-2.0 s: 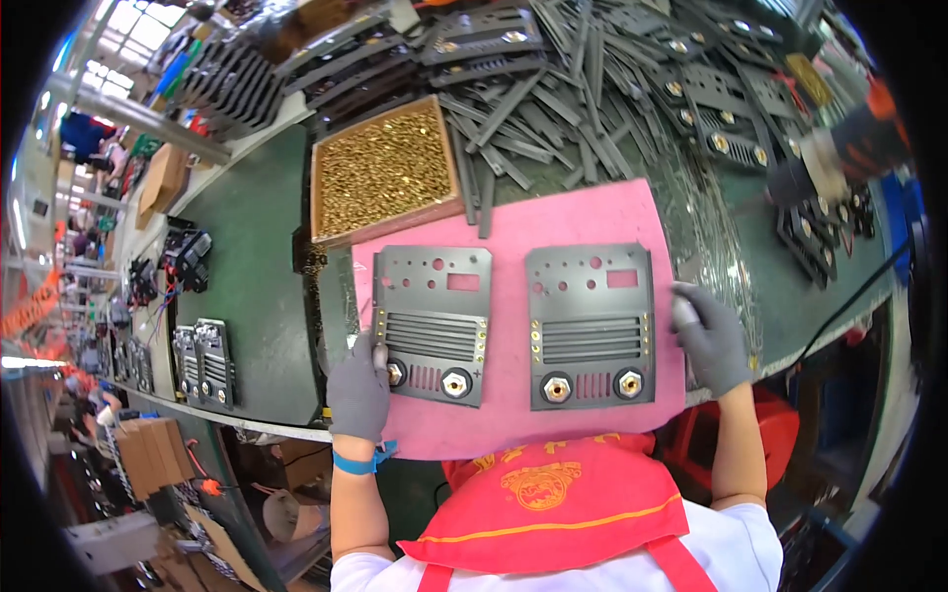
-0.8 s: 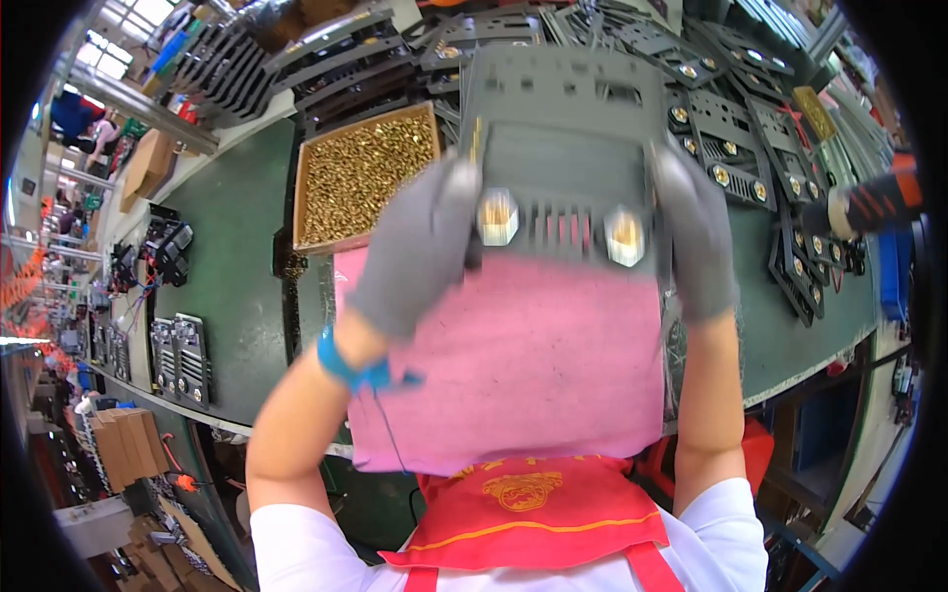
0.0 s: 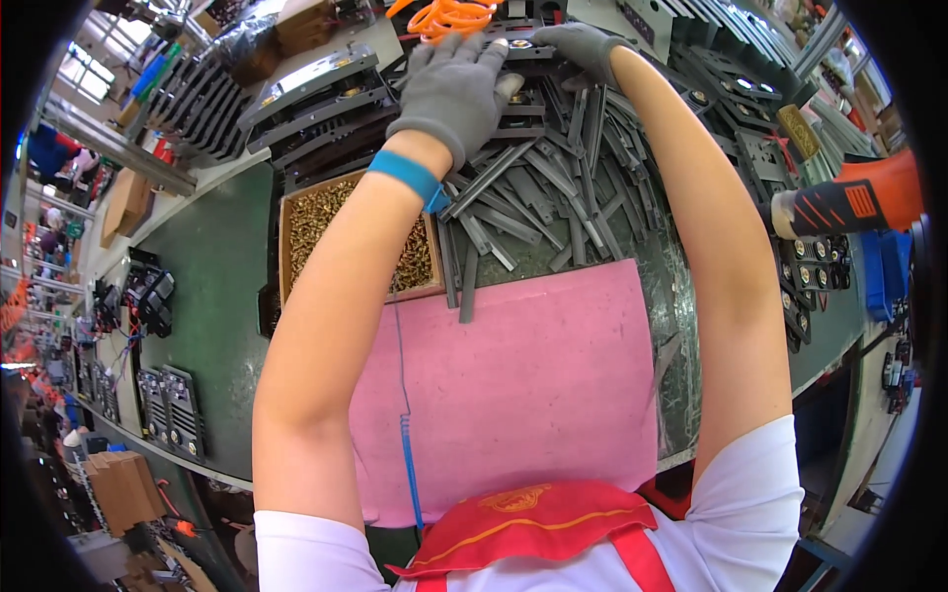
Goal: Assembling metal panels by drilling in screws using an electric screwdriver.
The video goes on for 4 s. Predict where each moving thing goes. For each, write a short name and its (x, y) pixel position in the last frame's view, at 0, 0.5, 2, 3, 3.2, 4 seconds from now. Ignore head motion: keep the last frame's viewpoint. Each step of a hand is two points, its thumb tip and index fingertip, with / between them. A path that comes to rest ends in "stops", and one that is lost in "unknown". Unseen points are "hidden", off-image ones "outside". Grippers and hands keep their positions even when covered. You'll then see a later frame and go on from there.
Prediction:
gray metal strip: hidden hidden (488, 444) (498, 459) (498, 459) (473, 475)
gray metal strip: hidden hidden hidden (515, 436) (521, 435) (475, 463)
gray metal strip: hidden hidden hidden (508, 429) (517, 425) (474, 438)
gray metal strip: hidden hidden hidden (521, 399) (519, 404) (480, 443)
gray metal strip: hidden hidden (478, 384) (488, 359) stops
gray metal strip: hidden hidden (482, 347) (497, 324) stops
left hand: (520, 73)/(495, 31) (533, 65)/(513, 43) (447, 452)/(400, 410) (468, 476)/(455, 444) (471, 456)/(457, 423) (425, 456)/(421, 442)
right hand: (530, 37)/(540, 55) (586, 123)/(626, 99) (524, 385)/(518, 343) (591, 435)/(567, 424) (588, 442)/(562, 431) (557, 450)/(545, 442)

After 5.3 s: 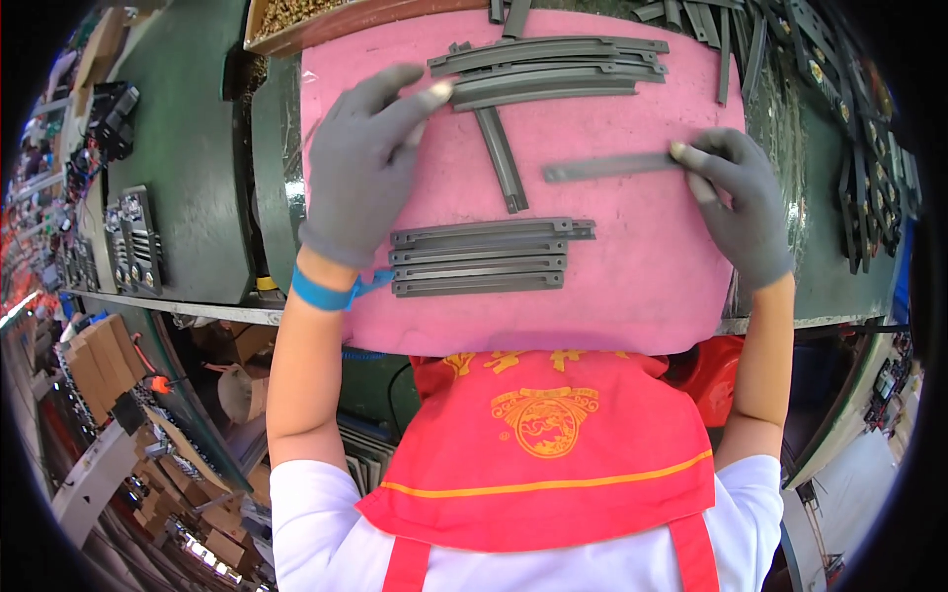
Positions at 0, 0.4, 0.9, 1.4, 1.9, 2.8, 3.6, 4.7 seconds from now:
gray metal strip: (478, 283) (478, 283) (478, 283) (478, 283) (478, 283) (506, 278) (438, 283) (493, 279)
gray metal strip: (478, 266) (478, 266) (478, 266) (478, 266) (478, 266) (512, 262) (439, 271) (497, 262)
gray metal strip: (478, 250) (478, 250) (478, 250) (478, 250) (478, 250) (516, 246) (446, 261) (497, 246)
gray metal strip: (492, 231) (492, 231) (492, 231) (492, 231) (492, 231) (521, 225) (477, 222) (492, 225)
gray metal strip: (501, 158) (498, 142) (411, 111) (404, 94) stops
gray metal strip: (615, 166) (646, 104) (644, 108) (554, 141) (724, 175) (676, 255) (625, 261) (623, 283)
gray metal strip: (545, 93) (545, 93) (545, 93) (538, 144) (592, 130) (643, 256) (608, 232) (626, 253)
gray metal strip: (548, 78) (548, 78) (548, 78) (548, 78) (548, 78) (548, 78) (548, 78) (501, 155)
left hand: (422, 114)/(449, 80) (524, 156)/(472, 100) (374, 150)/(369, 135) (456, 160)/(462, 127) (518, 141)/(519, 129) (498, 291)/(489, 225) (558, 297)/(581, 275) (493, 301)/(478, 234)
right hand: (701, 163)/(683, 139) (693, 116)/(684, 90) (697, 130)/(694, 112) (653, 143)/(637, 128) (756, 201)/(755, 185) (648, 309)/(633, 305) (665, 231)/(653, 206) (598, 175)/(582, 159)

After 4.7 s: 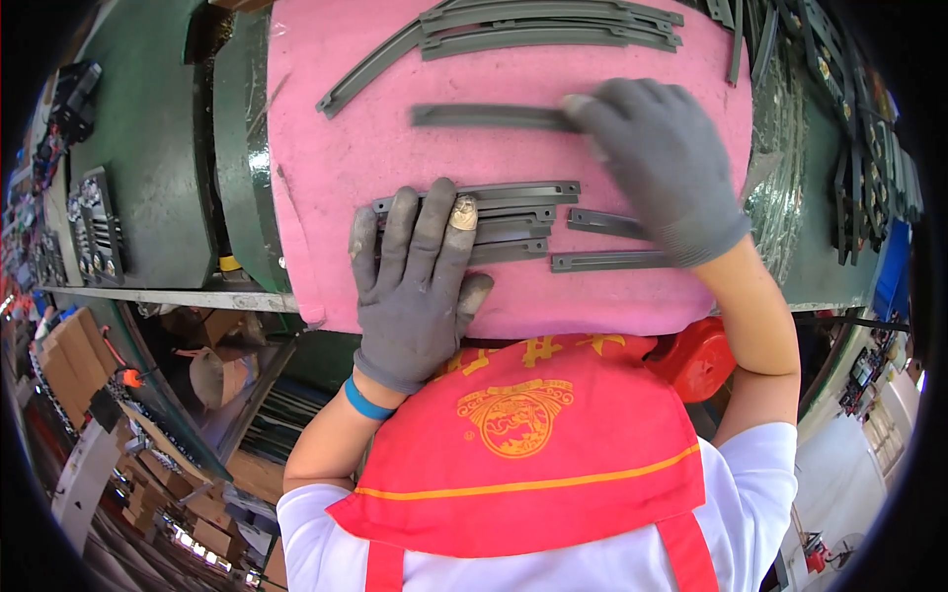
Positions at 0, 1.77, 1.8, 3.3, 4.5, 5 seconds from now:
gray metal panel with open window: hidden hidden hidden hidden outside (414, 240)
gray metal panel with open window: hidden hidden hidden hidden (628, 7) (667, 210)
gray metal strip: (481, 253) (435, 255) stops
gray metal strip: (486, 234) (431, 236) stops
gray metal strip: (489, 218) (455, 217) stops
gray metal strip: (481, 194) (453, 198) stops
gray metal strip: (501, 115) (635, 188) (633, 189) (612, 202) hidden hidden
gray metal strip: (533, 38) (625, 168) (625, 169) (617, 186) hidden hidden
left hand: (480, 277)/(466, 203) (446, 282)/(456, 231) (445, 284)/(456, 236) (362, 52)/(361, 1) outside/(550, 1) (323, 255)/(317, 197)
right hand: (600, 144)/(584, 126) (688, 180)/(691, 169) (688, 185)/(692, 172) unknown

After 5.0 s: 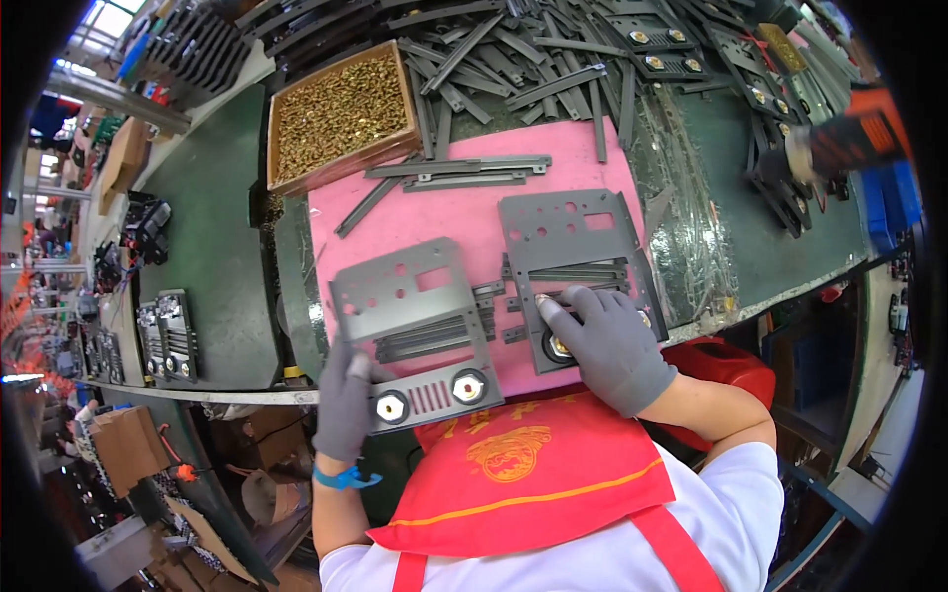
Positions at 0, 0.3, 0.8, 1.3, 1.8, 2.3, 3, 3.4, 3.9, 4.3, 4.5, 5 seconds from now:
gray metal panel with open window: (413, 334) (423, 307) (419, 294) stops
gray metal panel with open window: (578, 274) (565, 256) (561, 259) (561, 259) (561, 259) (561, 259) (561, 259) (561, 259) (561, 259) (561, 259) (560, 261) (568, 276)
orange electric screwdriver: (837, 144) (837, 144) (837, 144) (843, 133) (798, 61) (377, 7) (789, 132) (691, 237) (673, 247) (686, 257) (693, 232) (705, 225)
handful of brass screws: hidden hidden (382, 133) (370, 136) hidden hidden (352, 146) (507, 316) (543, 311) (543, 320) hidden hidden
single brass screw: hidden hidden hidden hidden hidden hidden hidden hidden hidden (562, 269) (604, 249) (625, 249)
left hand: (359, 352)/(353, 318) (365, 322)/(345, 290) (384, 140)/(402, 119) (373, 155)/(371, 136) (353, 110)/(355, 102) (318, 96)/(327, 89) (350, 121)/(372, 107) (499, 251)/(539, 261) (535, 245)/(586, 280) (558, 261)/(589, 303) (568, 360)/(563, 335) (552, 373)/(561, 357)
right hand: (573, 333)/(545, 302) (563, 343)/(532, 296) (751, 153)/(761, 122) (841, 113)/(768, 23) (748, 142)/(725, 31) (438, 123)/(401, 6) (687, 145)/(694, 135) (783, 209)/(733, 208) (746, 237)/(668, 220) (764, 243)/(686, 212) (764, 231)/(692, 192) (778, 221)/(715, 190)

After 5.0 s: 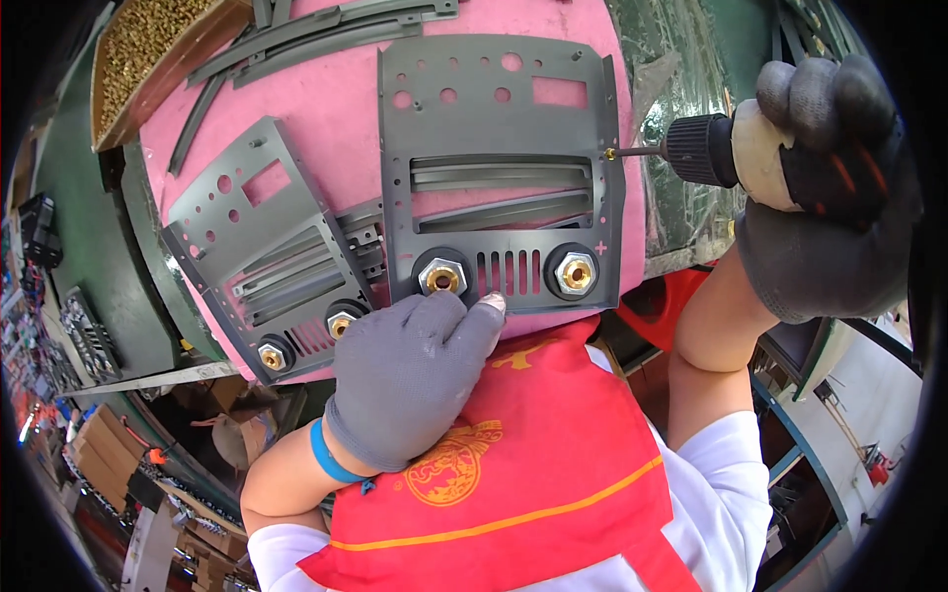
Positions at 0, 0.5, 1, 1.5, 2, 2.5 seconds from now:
orange electric screwdriver: (785, 157) (763, 154) (750, 107) (739, 135) (812, 171) (841, 227)
handful of brass screws: hidden hidden hidden hidden (527, 159) (484, 203)
single brass screw: (610, 152) (600, 157) (597, 152) (588, 153) (595, 158) (595, 158)
left hand: (482, 329)/(494, 310) (473, 332)/(490, 297) (511, 263)/(522, 223) (531, 154)/(539, 96) (523, 112)/(549, 105) (491, 106)/(536, 113)
right hand: (898, 221)/(828, 108) (891, 228)/(813, 112) (886, 180)/(835, 102) (895, 209)/(849, 128) unknown

